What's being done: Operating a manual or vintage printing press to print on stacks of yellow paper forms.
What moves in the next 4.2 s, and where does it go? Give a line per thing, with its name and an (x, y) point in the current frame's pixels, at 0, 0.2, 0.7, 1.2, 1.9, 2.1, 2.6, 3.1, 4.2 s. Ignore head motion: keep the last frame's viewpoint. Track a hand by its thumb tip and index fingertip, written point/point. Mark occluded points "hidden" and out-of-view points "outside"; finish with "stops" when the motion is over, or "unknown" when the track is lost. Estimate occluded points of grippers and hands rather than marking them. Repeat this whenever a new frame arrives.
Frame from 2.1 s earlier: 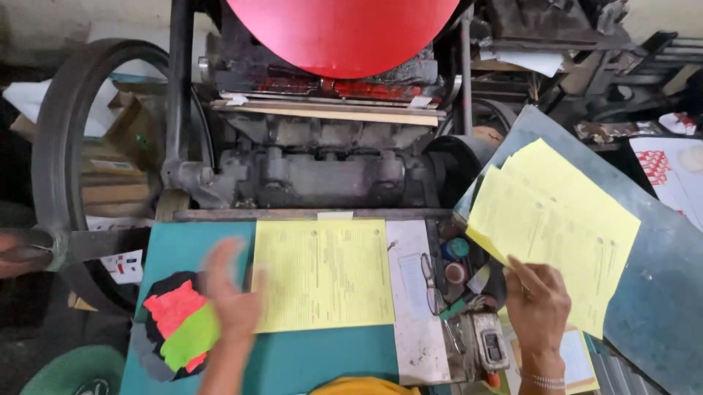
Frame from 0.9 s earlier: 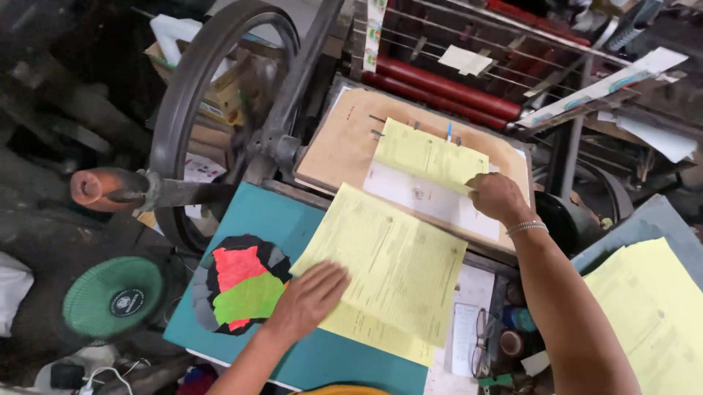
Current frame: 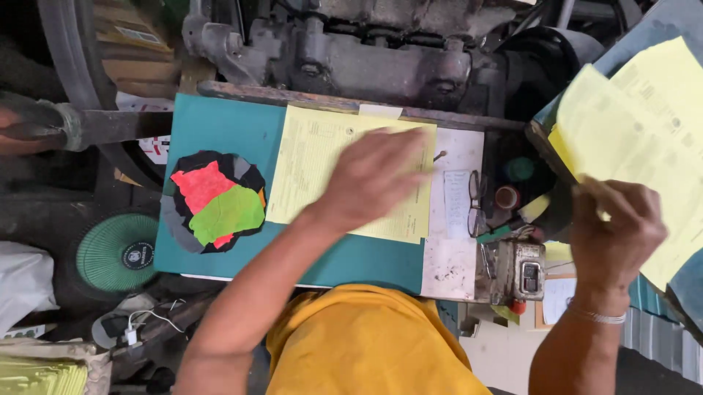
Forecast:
yellow paper form: hidden hidden outside (326, 145) (355, 152) (355, 152) (355, 152) hidden hidden
yellow paper form: (628, 165) (546, 143) (438, 18) outside outside outside outside (337, 106) (345, 153)
yellow paper form: hidden hidden (643, 100) (643, 100) (661, 123) (686, 127) (513, 82) outside hidden
yellow paper form: hidden hidden hidden hidden hidden hidden hidden (636, 99) (624, 153)
left hand: (421, 179)/(430, 157) (502, 168)/(528, 156) (356, 70)/(347, 17) (281, 200)/(284, 170) (315, 215)/(282, 151) (352, 208)/(336, 139) (398, 86)/(397, 43) (293, 160)/(298, 139) (458, 177)/(465, 132)
right hand: (579, 187)/(585, 178) (541, 191)/(540, 187) (510, 68)/(502, 59) (432, 28)/(427, 13) (571, 160)/(592, 136) (581, 160)/(592, 139) (552, 163)/(544, 145) (435, 23)/(429, 17) (566, 170)/(572, 148)

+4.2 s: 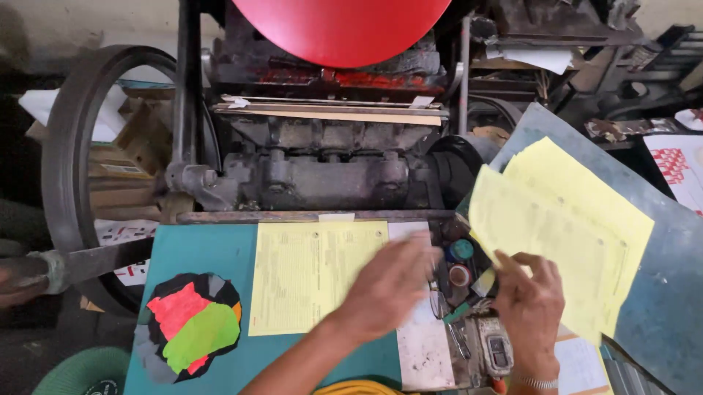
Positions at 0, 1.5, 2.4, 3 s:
yellow paper form: (546, 250) hidden (333, 150) (300, 280)
yellow paper form: hidden (560, 239) (415, 193) (323, 146)
left hand: (417, 288)/(414, 251) (296, 346)/(266, 294) (345, 206)/(331, 175) (274, 328)/(277, 304)
right hand: (504, 271)/(502, 253) (479, 271)/(513, 239) (477, 236)/(463, 227) (371, 165)/(362, 158)

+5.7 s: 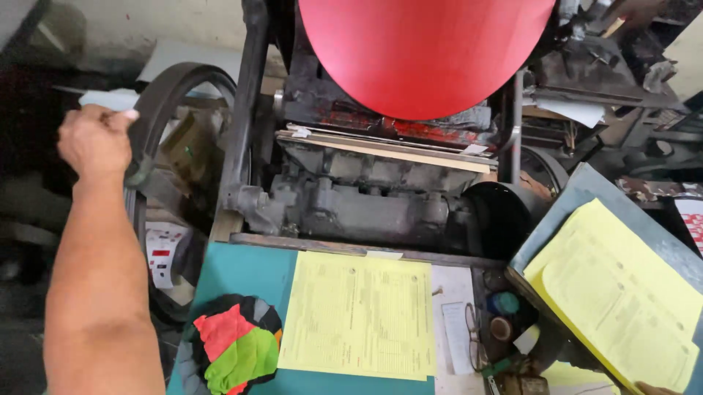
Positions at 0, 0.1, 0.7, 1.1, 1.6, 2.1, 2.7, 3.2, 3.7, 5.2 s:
press lever with orange handle: (104, 148) (114, 159) (74, 290) stops
yellow paper form: hidden (605, 303) (428, 206) (385, 176) hidden hidden (383, 182) (361, 294) (368, 318) hidden
yellow paper form: hidden hidden (609, 284) (609, 284) (609, 284) (620, 305) (455, 216) (380, 178) hidden (364, 298)
yellow paper form: hidden hidden hidden hidden hidden hidden hidden (599, 286) (599, 286) (386, 179)
left hand: (121, 126)/(101, 121) (150, 141)/(112, 115) (336, 384)/(311, 309) (337, 386)/(306, 316) (341, 380)/(311, 316) (344, 374)/(310, 303) (395, 238)/(385, 197) (324, 349)/(331, 327) (338, 389)/(305, 318) (320, 342)/(328, 322)

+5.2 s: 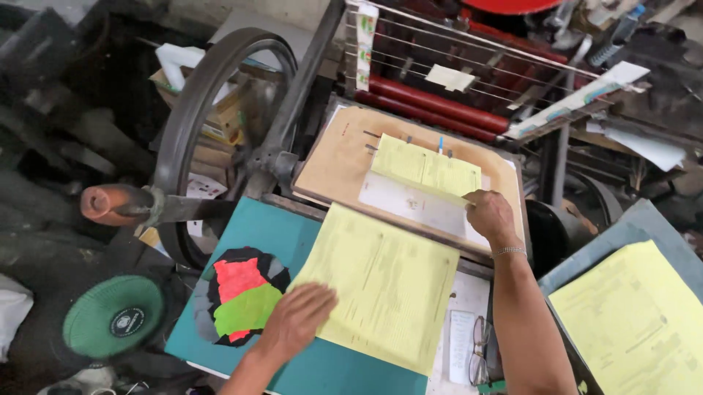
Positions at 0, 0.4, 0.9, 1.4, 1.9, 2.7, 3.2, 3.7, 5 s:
yellow paper form: (376, 280) (383, 294) (383, 294) (383, 294) hidden hidden hidden hidden hidden
yellow paper form: (426, 170) (429, 168) (433, 166) (437, 163) (397, 240) (386, 294) (386, 294) (386, 294) hidden
yellow paper form: (632, 318) (632, 318) (661, 340) (618, 328) (441, 182) hidden hidden (410, 206) (387, 290)
yellow paper form: hidden hidden hidden hidden (641, 312) (653, 340) (636, 344) (452, 190) hidden
yellow paper form: hidden hidden hidden hidden hidden hidden hidden (647, 317) (666, 348)
left hand: (324, 310)/(336, 293) (338, 352)/(328, 289) (344, 347)/(327, 280) (407, 252)/(402, 215) (351, 263)/(361, 246) (344, 342)/(333, 285) (360, 280)/(350, 241) (389, 227)/(391, 207) (344, 332)/(327, 272)
right hand: (470, 206)/(463, 199) (503, 281)/(523, 261) outside outside/(616, 378) (490, 216)/(477, 209) outside/(647, 391) outside (506, 238)/(491, 230) outside

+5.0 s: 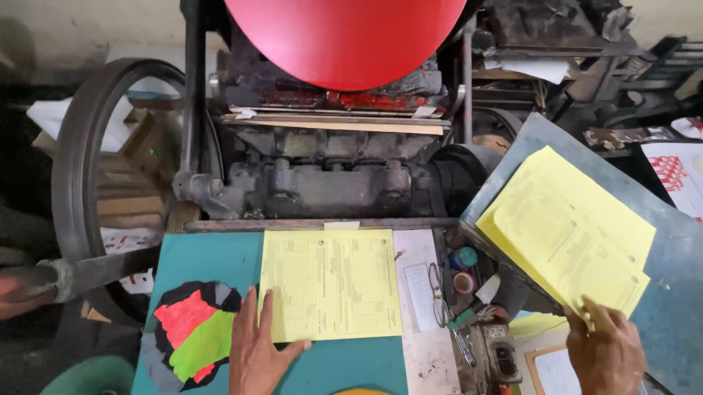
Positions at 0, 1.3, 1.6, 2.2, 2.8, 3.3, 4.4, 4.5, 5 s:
yellow paper form: (569, 244) (327, 160) (327, 168) (327, 187) (327, 204) (318, 291) (318, 291) (318, 291) hidden
yellow paper form: hidden (514, 241) (514, 241) (563, 241) (338, 162) (310, 154) (331, 153) (331, 153) (315, 247)
yellow paper form: hidden hidden hidden hidden (527, 215) (527, 215) (560, 234) (511, 225) (336, 162)
left hand: (302, 340)/(265, 290) (302, 351)/(266, 304) (306, 349)/(271, 298) (307, 294)/(283, 264) (305, 230)/(306, 214) (279, 354)/(272, 327) (290, 240)/(282, 220) (322, 220)/(311, 195) (273, 284)/(277, 267)
right hand: (577, 313)/(586, 299) (370, 199)/(370, 177) (480, 266)/(504, 240) (574, 323)/(560, 301) (406, 187)/(392, 182) (366, 199)/(364, 177) (579, 300)/(574, 282) (541, 284)/(534, 264) (399, 179)/(387, 176)

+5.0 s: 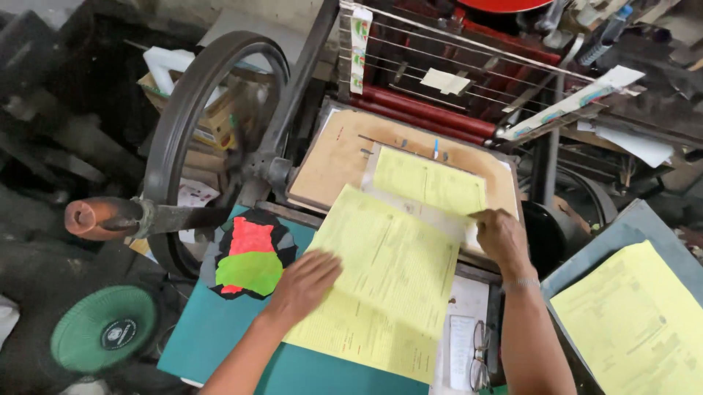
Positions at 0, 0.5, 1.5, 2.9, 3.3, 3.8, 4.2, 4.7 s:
yellow paper form: (382, 261) (376, 306) (376, 306) hidden hidden hidden hidden hidden
yellow paper form: (428, 184) (430, 182) (435, 176) (383, 305) (383, 305) (383, 305) hidden hidden
yellow paper form: (635, 318) (635, 318) (511, 261) hidden hidden (407, 220) (368, 305) (377, 299)
yellow paper form: hidden hidden (673, 347) (645, 341) (635, 342) (449, 201) (424, 177) hidden
yellow paper form: hidden hidden hidden hidden hidden (634, 326) (634, 326) (645, 368)
left hand: (329, 281)/(339, 266) (332, 367)/(314, 292) (414, 250)/(411, 207) (338, 347)/(323, 281) (385, 279)/(381, 248) (373, 240)/(379, 223) (318, 336)/(329, 314) (335, 351)/(325, 289)
right hand: (483, 222)/(471, 215) (501, 276)/(516, 255) (566, 336)/(553, 318) outside outside (503, 244)/(491, 234) (462, 211)/(454, 200) outside/(629, 384)

